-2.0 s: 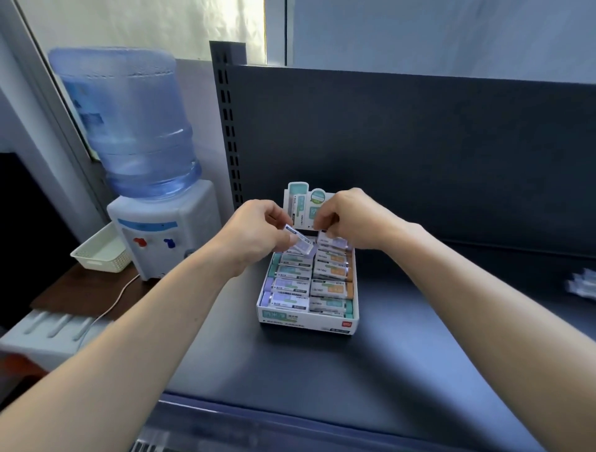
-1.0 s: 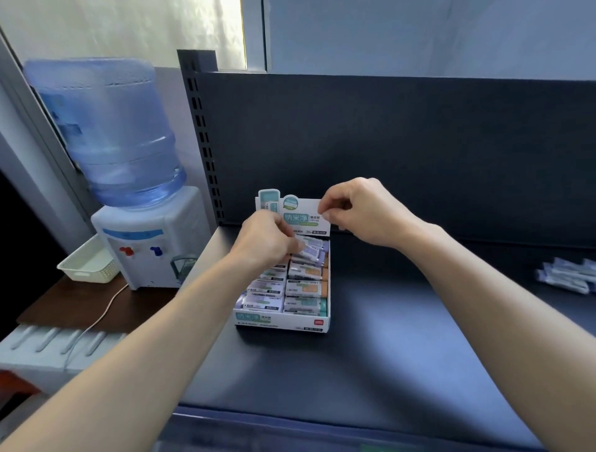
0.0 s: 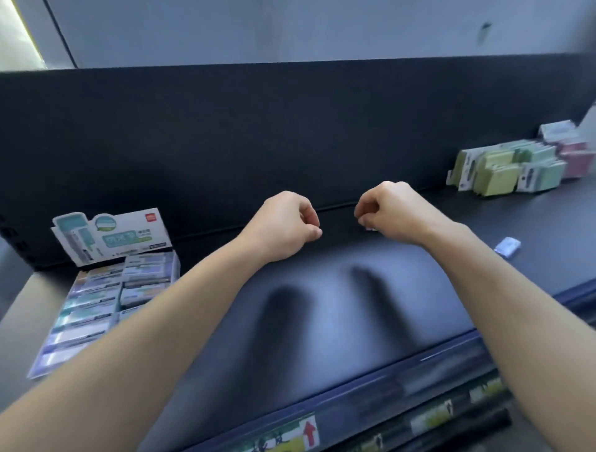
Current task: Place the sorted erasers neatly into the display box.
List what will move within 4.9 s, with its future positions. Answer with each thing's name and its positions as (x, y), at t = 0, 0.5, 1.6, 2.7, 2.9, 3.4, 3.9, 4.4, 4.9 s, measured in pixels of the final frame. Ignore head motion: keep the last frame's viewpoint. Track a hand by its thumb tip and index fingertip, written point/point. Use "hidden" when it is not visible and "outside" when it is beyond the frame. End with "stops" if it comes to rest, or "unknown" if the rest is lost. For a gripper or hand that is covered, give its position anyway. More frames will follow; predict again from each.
purple eraser in white sleeve: (379, 226) (402, 221) (298, 202) (75, 299) (90, 302) (122, 293) hidden hidden hidden
purple eraser in white sleeve: (410, 224) (433, 218) (333, 197) (129, 285) (136, 284) (136, 275) hidden hidden hidden
left hand: (318, 226)/(317, 227) (383, 222)/(379, 220) (293, 209)/(291, 204) (86, 288)/(77, 283) (97, 294)/(81, 286) (135, 293)/(111, 299) (202, 238)/(192, 243) (374, 219)/(376, 223) (393, 220)/(383, 220)
right hand: (366, 215)/(356, 219) (433, 219)/(429, 217) (336, 189)/(331, 192) (134, 275)/(108, 282) (141, 269)/(117, 275) (132, 251)/(121, 257) (217, 224)/(210, 230) (452, 219)/(444, 225) (499, 244)/(518, 242)

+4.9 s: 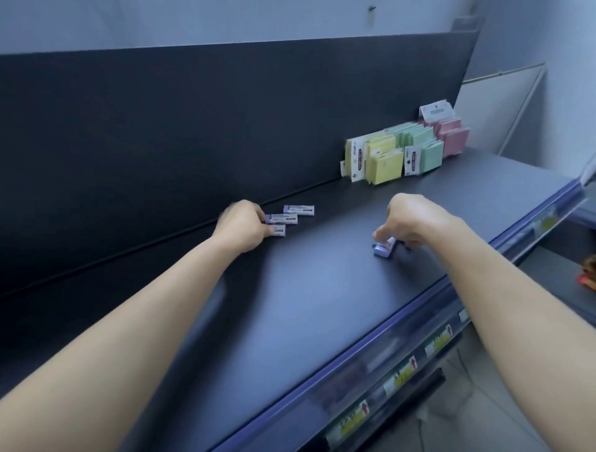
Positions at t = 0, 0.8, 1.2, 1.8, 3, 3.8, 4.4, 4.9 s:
purple eraser in white sleeve: (274, 230) (158, 272) outside outside outside outside hidden hidden
purple eraser in white sleeve: (385, 247) (207, 246) outside outside outside stops
left hand: (277, 228)/(268, 228) (161, 273)/(154, 257) outside outside outside (175, 264)/(175, 267) (277, 212)/(276, 208) (272, 233)/(274, 227)
right hand: (382, 238)/(397, 235) (206, 238)/(200, 236) outside outside outside (225, 232)/(217, 240) (310, 205)/(307, 204) (300, 210)/(301, 205)

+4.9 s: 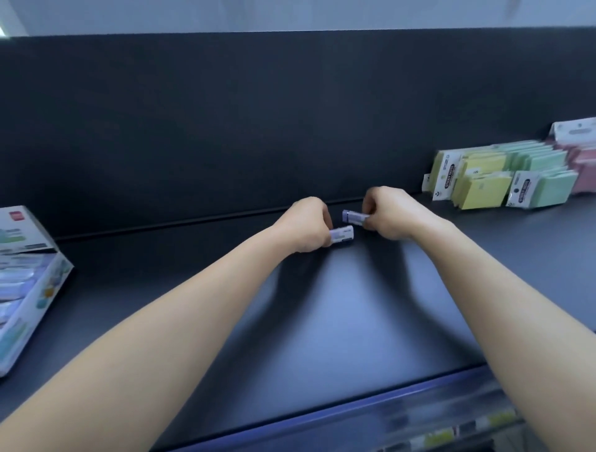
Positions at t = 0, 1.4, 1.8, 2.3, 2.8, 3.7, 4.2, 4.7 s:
purple eraser in white sleeve: hidden hidden hidden hidden hidden (6, 289) (4, 283) outside
purple eraser in white sleeve: (340, 235) outside outside outside outside stops
purple eraser in white sleeve: (356, 218) outside outside outside stops
left hand: (326, 237)/(330, 231) outside outside outside outside outside outside outside
right hand: (363, 219)/(365, 214) outside outside outside outside (6, 261)/(15, 258) outside/(30, 264) outside/(19, 266)

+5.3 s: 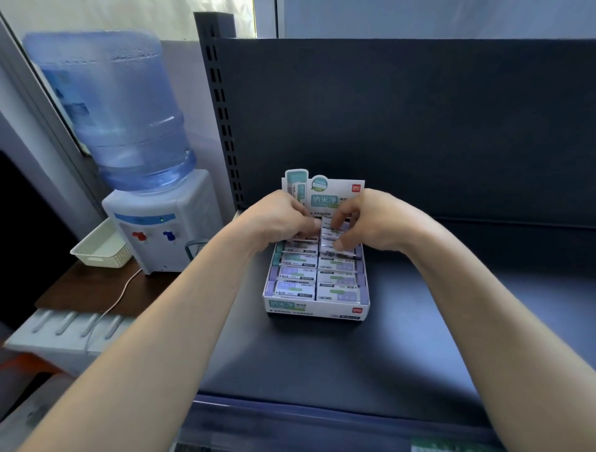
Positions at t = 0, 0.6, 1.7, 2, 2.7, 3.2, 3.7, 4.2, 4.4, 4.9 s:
purple eraser in white sleeve: (335, 240) (339, 238) (341, 238) (340, 235) (349, 224) stops
left hand: (322, 223)/(319, 228) (324, 231)/(323, 229) (332, 237)/(326, 233) (330, 232)/(325, 229) (326, 235)/(330, 232) (327, 238)/(334, 233) (327, 238)/(330, 238) (323, 234)/(330, 230) (328, 238)/(328, 236) (331, 239)/(334, 240)
right hand: (331, 247)/(330, 230) (343, 230)/(340, 221) (355, 240)/(346, 231) (350, 241)/(349, 234) (360, 224)/(358, 224) stops

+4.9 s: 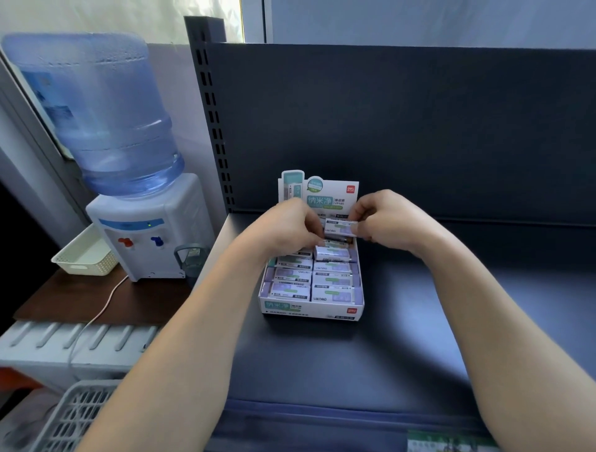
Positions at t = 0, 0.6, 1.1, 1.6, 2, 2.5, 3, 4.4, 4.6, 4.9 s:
purple eraser in white sleeve: (341, 227) (344, 223) (346, 219) (347, 217) (350, 214) (350, 215) (351, 217) (343, 221) stops
left hand: (324, 241)/(327, 241) (324, 237)/(322, 237) (320, 227)/(323, 225) (330, 227)/(327, 226) (324, 222)/(324, 222) (327, 229)/(324, 227) (327, 229)/(327, 222) (315, 228)/(320, 229) (322, 236)/(324, 237) (320, 236)/(329, 235)
right hand: (355, 227)/(350, 228) (359, 223)/(353, 223) (357, 219)/(355, 219) (359, 217)/(356, 217) (364, 214)/(360, 214) (364, 215)/(360, 215) (366, 218)/(362, 219) (346, 224)/(343, 214) (345, 227)/(342, 220) (339, 236)/(344, 231)

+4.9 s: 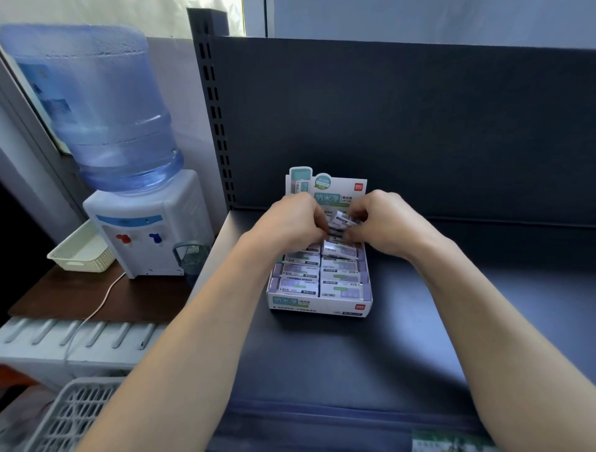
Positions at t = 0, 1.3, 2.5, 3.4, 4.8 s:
purple eraser in white sleeve: (345, 221) (345, 225) (358, 223) (362, 219) (365, 219)
purple eraser in white sleeve: (340, 250) (340, 253) (341, 243) (339, 244) (342, 237)
left hand: (323, 234)/(333, 233) (319, 247)/(317, 229) (325, 249)/(328, 241) (324, 233)/(331, 232) (327, 242)/(321, 245)
right hand: (342, 234)/(347, 229) (337, 242)/(343, 237) (348, 243)/(347, 239) (354, 240)/(356, 236) (356, 238)/(359, 234)

